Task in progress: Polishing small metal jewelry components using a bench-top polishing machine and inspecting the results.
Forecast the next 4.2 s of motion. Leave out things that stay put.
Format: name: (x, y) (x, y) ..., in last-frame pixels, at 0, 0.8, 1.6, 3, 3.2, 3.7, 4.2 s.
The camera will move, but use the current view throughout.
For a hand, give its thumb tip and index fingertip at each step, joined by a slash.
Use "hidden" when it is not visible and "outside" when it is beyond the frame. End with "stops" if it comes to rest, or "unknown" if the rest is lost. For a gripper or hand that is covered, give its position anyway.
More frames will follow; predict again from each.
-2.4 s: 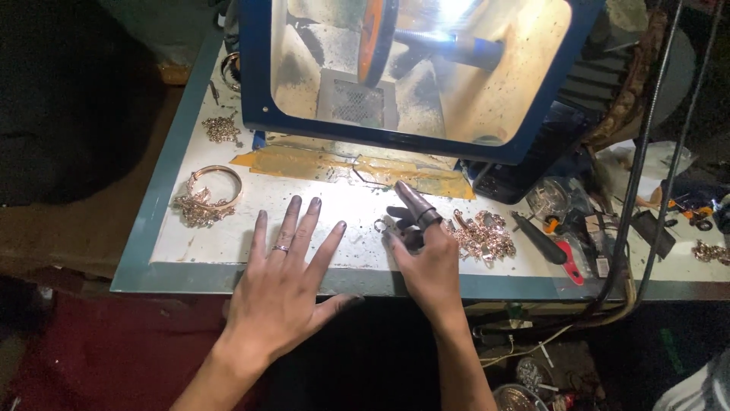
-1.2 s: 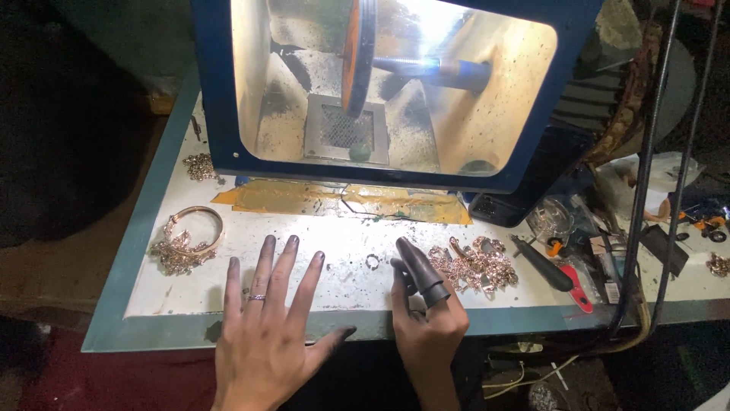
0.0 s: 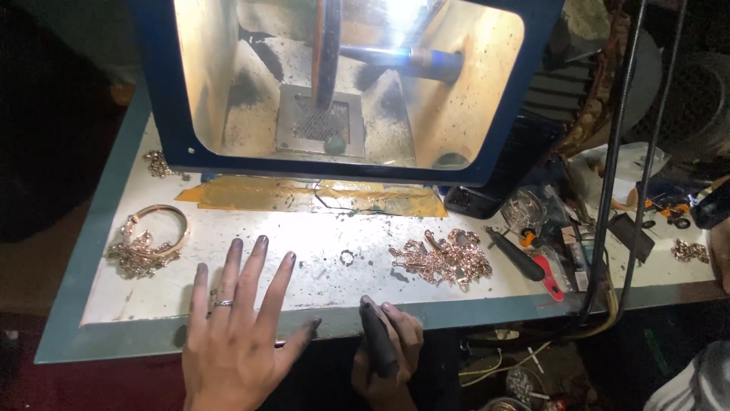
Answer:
left hand: (313, 328)/(288, 254) (324, 342)/(306, 260) (336, 345)/(330, 266) (329, 322)/(312, 242) stops
right hand: (367, 339)/(374, 312) (373, 352)/(366, 317) (358, 308)/(373, 262) (367, 355)/(382, 311) (369, 354)/(383, 312) (370, 356)/(378, 310) (377, 342)/(380, 309)

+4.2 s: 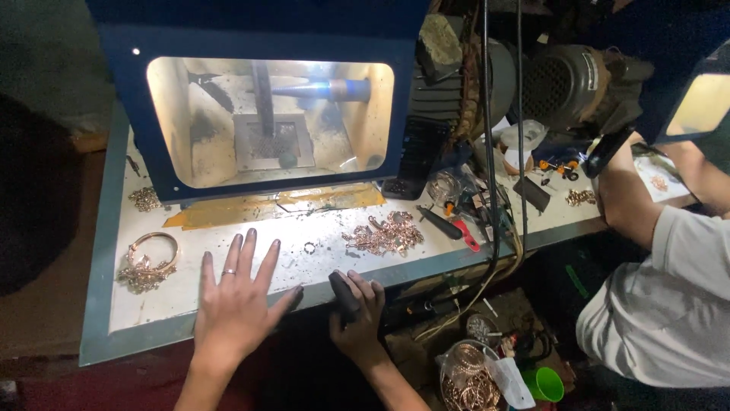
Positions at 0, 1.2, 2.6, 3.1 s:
left hand: (301, 293)/(276, 240) (300, 287)/(272, 234) (295, 284)/(269, 238) (289, 282)/(267, 243)

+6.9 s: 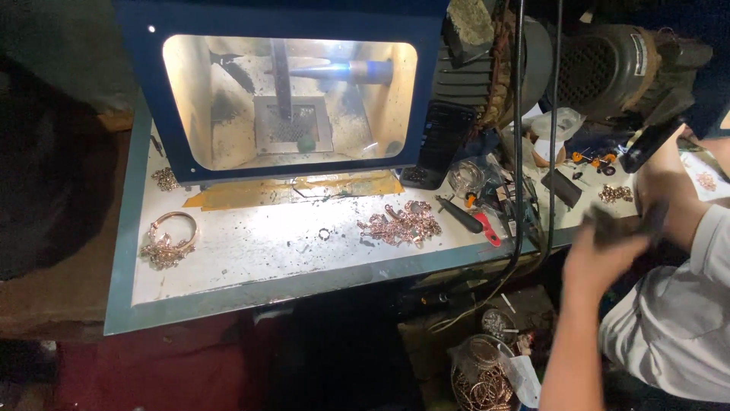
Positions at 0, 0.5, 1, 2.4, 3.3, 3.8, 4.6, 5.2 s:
white handwritten paper slip: (534, 120) (534, 120) (499, 222) (312, 321) (323, 317) (306, 316) (310, 332) (306, 336)
right hand: (590, 219)/(660, 206) (534, 139)/(587, 141) (505, 251)/(566, 217) (348, 296)/(360, 266) (365, 295)/(389, 270) (334, 327)/(379, 259) (342, 349)/(378, 280) (333, 355)/(374, 281)

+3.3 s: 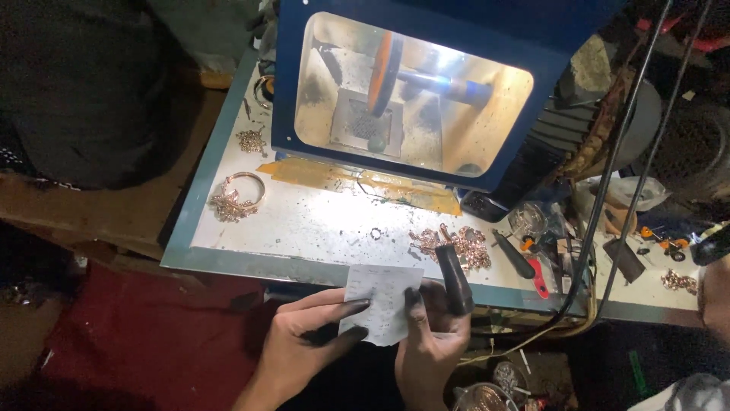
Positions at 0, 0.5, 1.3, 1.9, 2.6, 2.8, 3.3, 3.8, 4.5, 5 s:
white handwritten paper slip: (380, 304) (368, 295) (369, 304) (365, 304) (374, 296) (380, 292) (400, 287) (499, 265) (505, 202) (496, 204)
left hand: (363, 332)/(367, 304) (354, 328)/(341, 273) (349, 352)/(329, 282) (312, 340)/(300, 296) (297, 325)/(300, 305) (235, 294)/(239, 274) (259, 275)/(268, 265) (225, 273)/(241, 263) (169, 285)/(185, 273) (168, 293)/(185, 276)
right hand: (412, 298)/(439, 281) (385, 317)/(440, 266) (386, 342)/(433, 286) (376, 344)/(429, 286) (386, 335)/(433, 286) (390, 332)/(434, 288) (413, 322)/(460, 287) (511, 299)/(553, 290) (513, 228)/(543, 228) (504, 232)/(522, 237)

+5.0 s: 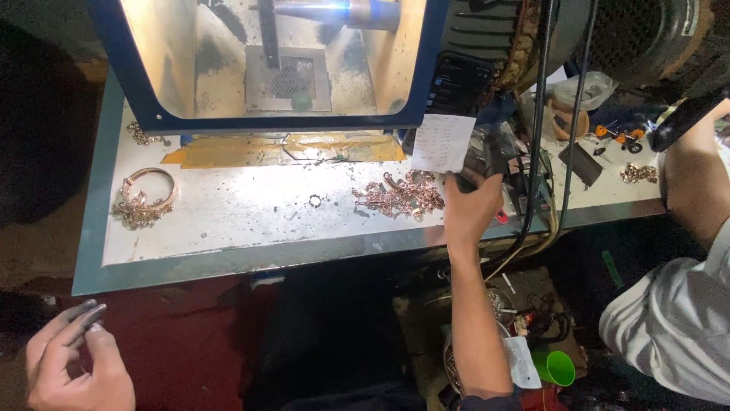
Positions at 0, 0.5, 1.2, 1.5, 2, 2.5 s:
clear plastic bag: (584, 90) (584, 90) (588, 89) (579, 104) (594, 107) (581, 110)
left hand: (89, 330)/(102, 308) (88, 326)/(94, 308) (69, 337)/(80, 317) (67, 342)/(75, 322) (78, 346)/(79, 330) (87, 351)/(94, 320)
right hand: (447, 174)/(467, 174) (489, 182)/(512, 174) (573, 116)/(579, 90) (608, 111)/(630, 104) (623, 120)/(641, 111) (601, 123)/(629, 108)

